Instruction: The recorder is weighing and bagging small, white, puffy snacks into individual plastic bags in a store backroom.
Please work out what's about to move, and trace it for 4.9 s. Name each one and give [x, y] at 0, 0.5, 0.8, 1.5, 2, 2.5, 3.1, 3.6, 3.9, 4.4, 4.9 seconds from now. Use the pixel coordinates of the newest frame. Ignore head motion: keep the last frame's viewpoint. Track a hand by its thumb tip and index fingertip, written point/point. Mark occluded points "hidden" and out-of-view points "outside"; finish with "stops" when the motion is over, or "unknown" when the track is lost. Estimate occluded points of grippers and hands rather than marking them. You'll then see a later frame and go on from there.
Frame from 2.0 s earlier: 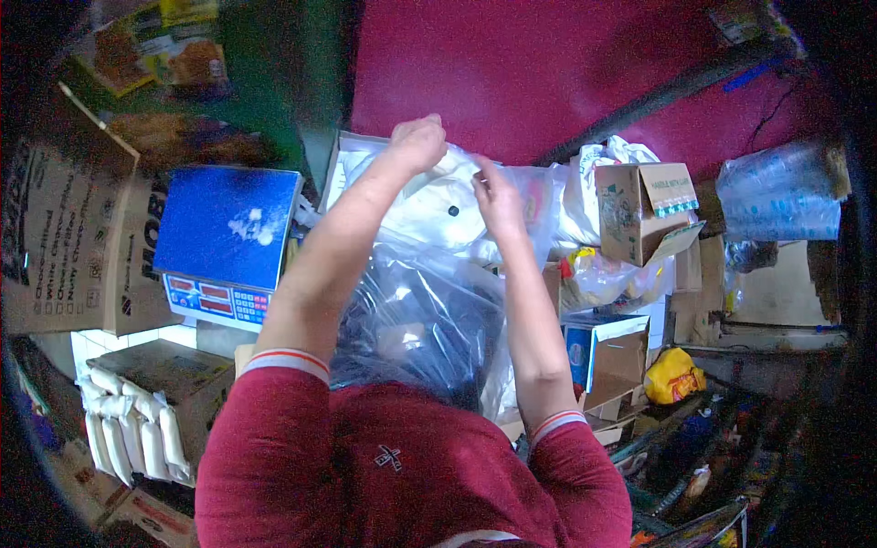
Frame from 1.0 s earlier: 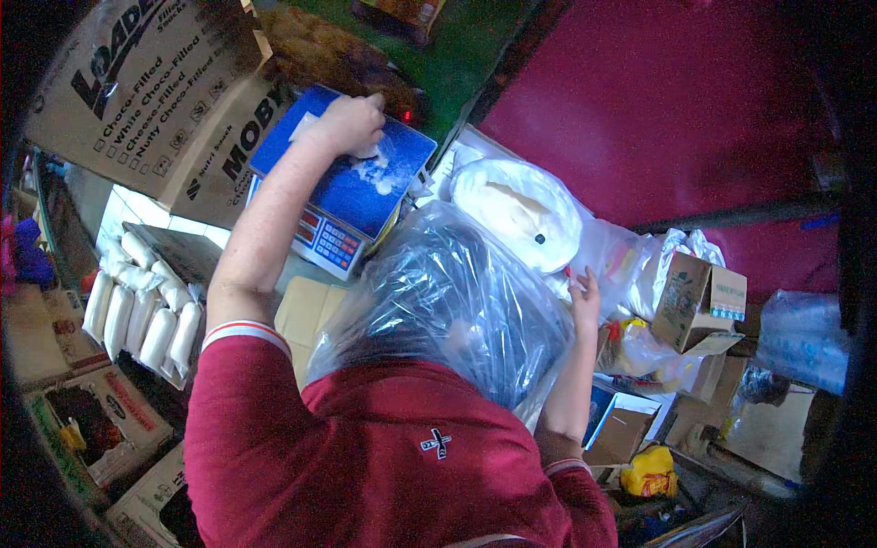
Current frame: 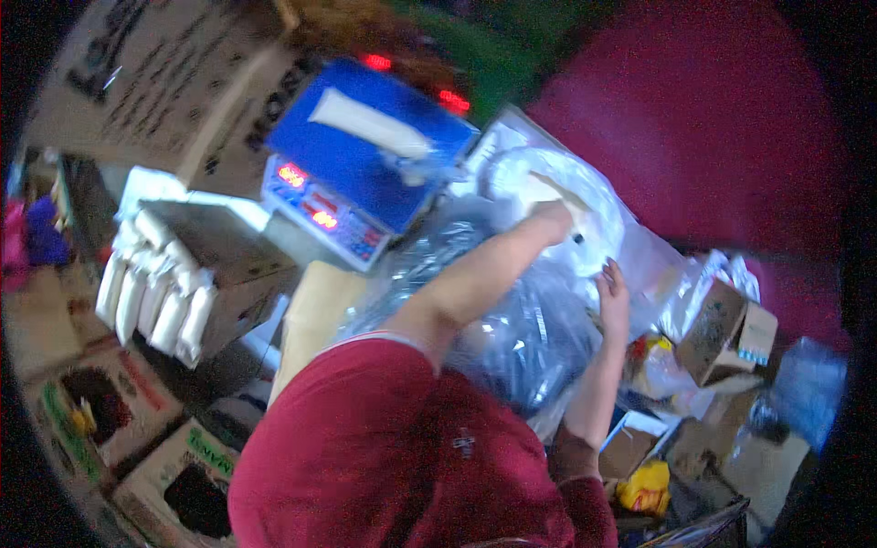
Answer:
small clear bag of white filling: [373, 123] [373, 123] [350, 124] [395, 110] [633, 216] [634, 378] [493, 443] [481, 407] [487, 386] [513, 388] hidden
left hand: [573, 229]/[573, 221] [626, 171]/[624, 165] [453, 127]/[439, 114] [398, 90]/[391, 91] [654, 176]/[649, 166] [650, 356]/[648, 347] [488, 236]/[483, 228] [434, 231]/[431, 226] [441, 232]/[438, 229] [478, 238]/[476, 233] [618, 398]/[632, 374]
right hand: [598, 277]/[608, 260] [596, 286]/[605, 268] [607, 324]/[619, 310] [601, 367]/[614, 356] [637, 366]/[671, 348] [641, 387]/[642, 385] [510, 462]/[507, 464] [475, 413]/[473, 411] [487, 396]/[484, 396] [510, 393]/[517, 392] [621, 306]/[636, 286]

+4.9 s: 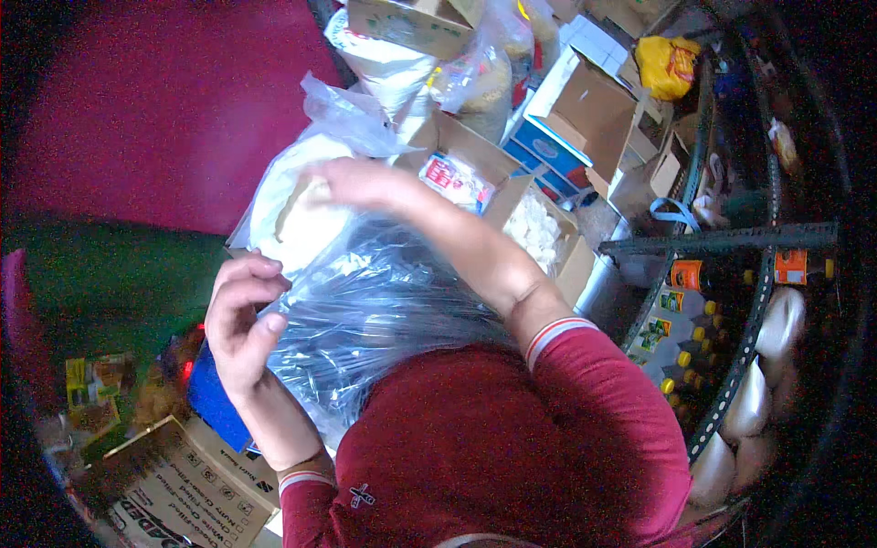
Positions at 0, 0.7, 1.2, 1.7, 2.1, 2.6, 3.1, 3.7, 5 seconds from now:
small clear bag of white filling: hidden hidden hidden hidden hidden hidden hidden [364, 186] [292, 161]
left hand: [283, 323]/[274, 292] outside [206, 506]/[117, 482] unknown

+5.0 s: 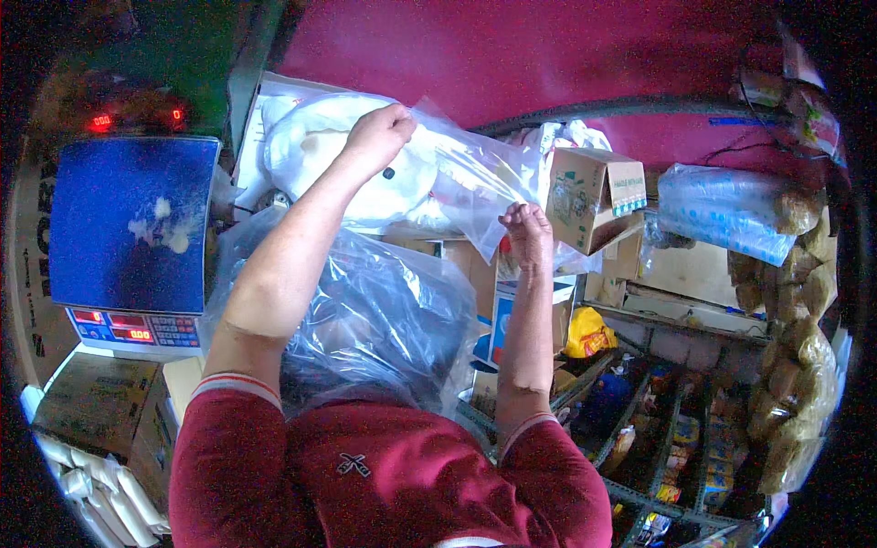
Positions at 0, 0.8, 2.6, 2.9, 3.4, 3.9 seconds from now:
small clear bag of white filling: [463, 171] [461, 169] [387, 112] [372, 96] stops
cut plastic bottle scoop with black cap: [384, 167] [384, 167] [384, 167] [379, 169] [358, 191] [370, 168]
left hand: [412, 124]/[406, 130] [410, 126]/[402, 133] [370, 115]/[384, 104] [344, 118]/[359, 96] [349, 116]/[371, 95] [344, 121]/[366, 99]
right hand: [524, 208]/[518, 210] [522, 197]/[516, 203] [409, 146]/[409, 139] [372, 178]/[375, 170] [341, 179]/[340, 182] [373, 163]/[364, 174]

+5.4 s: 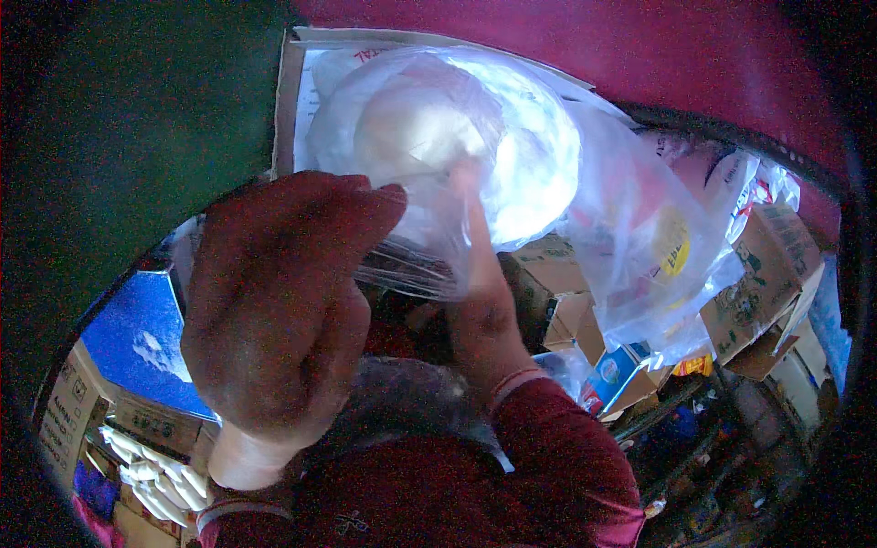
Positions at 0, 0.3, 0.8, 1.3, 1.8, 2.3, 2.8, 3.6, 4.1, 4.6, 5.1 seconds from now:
small clear bag of white filling: [414, 178] [390, 179] [378, 180] [378, 169] [427, 158] [470, 167] [481, 169] [526, 170] [456, 174] [390, 183] [396, 187]
cut plastic bottle scoop with black cap: hidden hidden [472, 131] [478, 138] [517, 160] [534, 186] [531, 186] [602, 191] [513, 153] [451, 133] [454, 120]
left hand: [329, 271]/[369, 197] [285, 277]/[323, 205] [298, 268]/[319, 195] [329, 193]/[350, 159] [383, 146]/[393, 138] [444, 152]/[457, 134] [471, 155]/[494, 112] [527, 169]/[545, 128] [422, 162]/[435, 152] [339, 202]/[358, 179] [351, 219]/[384, 177]
right hand: [455, 146]/[452, 150] [437, 155]/[453, 154] [454, 115]/[484, 122] [455, 146]/[487, 131] [496, 191]/[534, 143] [528, 231]/[557, 168] [534, 221]/[562, 160] [588, 200]/[581, 150] [485, 182]/[522, 168] [423, 150]/[450, 152] [429, 106]/[450, 110]

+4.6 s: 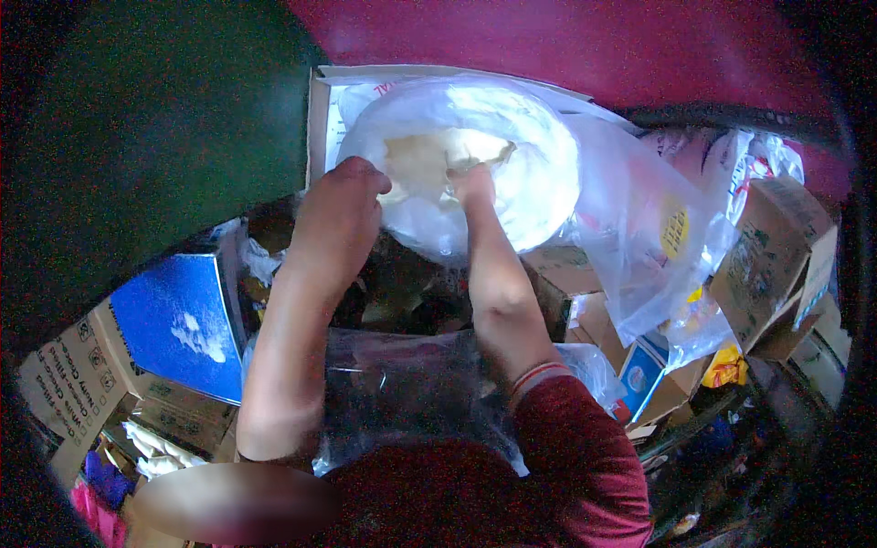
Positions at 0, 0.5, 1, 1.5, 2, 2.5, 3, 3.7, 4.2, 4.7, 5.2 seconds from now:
small clear bag of white filling: [408, 189] [412, 190] [442, 168] [478, 163] [479, 178] [489, 180] [491, 184] [457, 170] [451, 173] [451, 171] [494, 200]
cut plastic bottle scoop with black cap: [473, 156] [474, 146] [482, 146] [547, 129] [532, 134] [557, 134] [573, 136] [529, 164] hidden hidden hidden
left hand: [366, 205]/[382, 186] [375, 216]/[402, 181] [418, 166]/[443, 136] [449, 150]/[465, 115] [468, 154]/[485, 116] [479, 152]/[493, 122] [485, 150]/[497, 121] [440, 148]/[455, 137] [429, 152]/[449, 135] [430, 151]/[445, 132] [484, 178]/[461, 168]
right hand: [448, 173]/[473, 174] [449, 131]/[470, 135] [461, 169]/[484, 156] [551, 180]/[567, 134] [536, 188]/[557, 148] [546, 175]/[548, 134] [565, 176]/[567, 133] [522, 212]/[507, 180] [456, 191]/[455, 159] [470, 175]/[471, 171] [527, 220]/[520, 211]

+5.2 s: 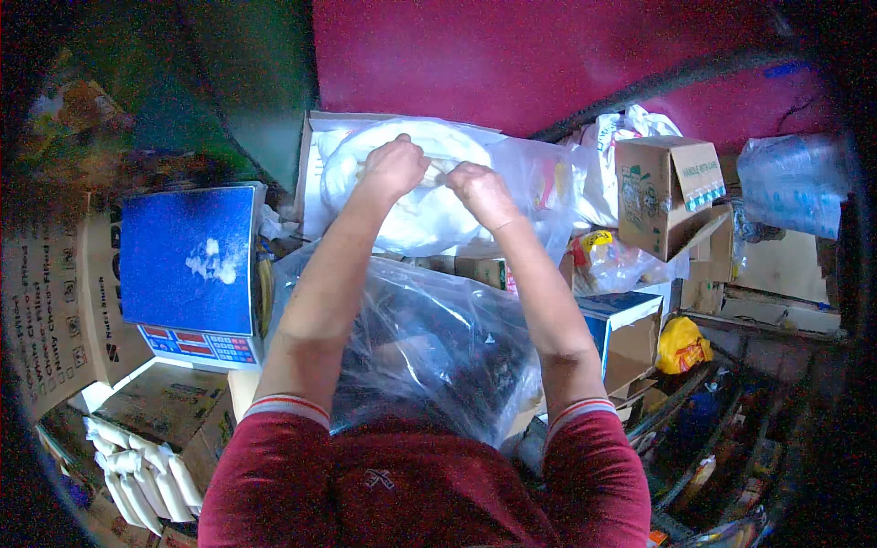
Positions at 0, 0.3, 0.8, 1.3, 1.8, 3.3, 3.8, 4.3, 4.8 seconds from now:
small clear bag of white filling: [433, 173] [445, 149] [432, 159] [247, 176] [146, 254] [174, 259] stops
cut plastic bottle scoop with black cap: hidden [443, 171] [443, 171] [443, 171] [443, 171] [443, 171] [432, 180] [383, 195] [287, 232]
left hand: [426, 163]/[411, 163] [437, 129]/[428, 125] [428, 118]/[411, 113] [210, 107]/[192, 105] [135, 229]/[137, 225] [428, 277]/[418, 263] [446, 256]/[433, 241] [469, 194]/[473, 171] [128, 198]/[138, 169]
right hand: [456, 185]/[451, 182] [477, 156]/[474, 154] [471, 150]/[470, 146] [533, 204]/[529, 159] [507, 260]/[514, 214] [452, 204]/[450, 189] [443, 189]/[441, 178] [450, 190]/[454, 152] [308, 246]/[298, 204]

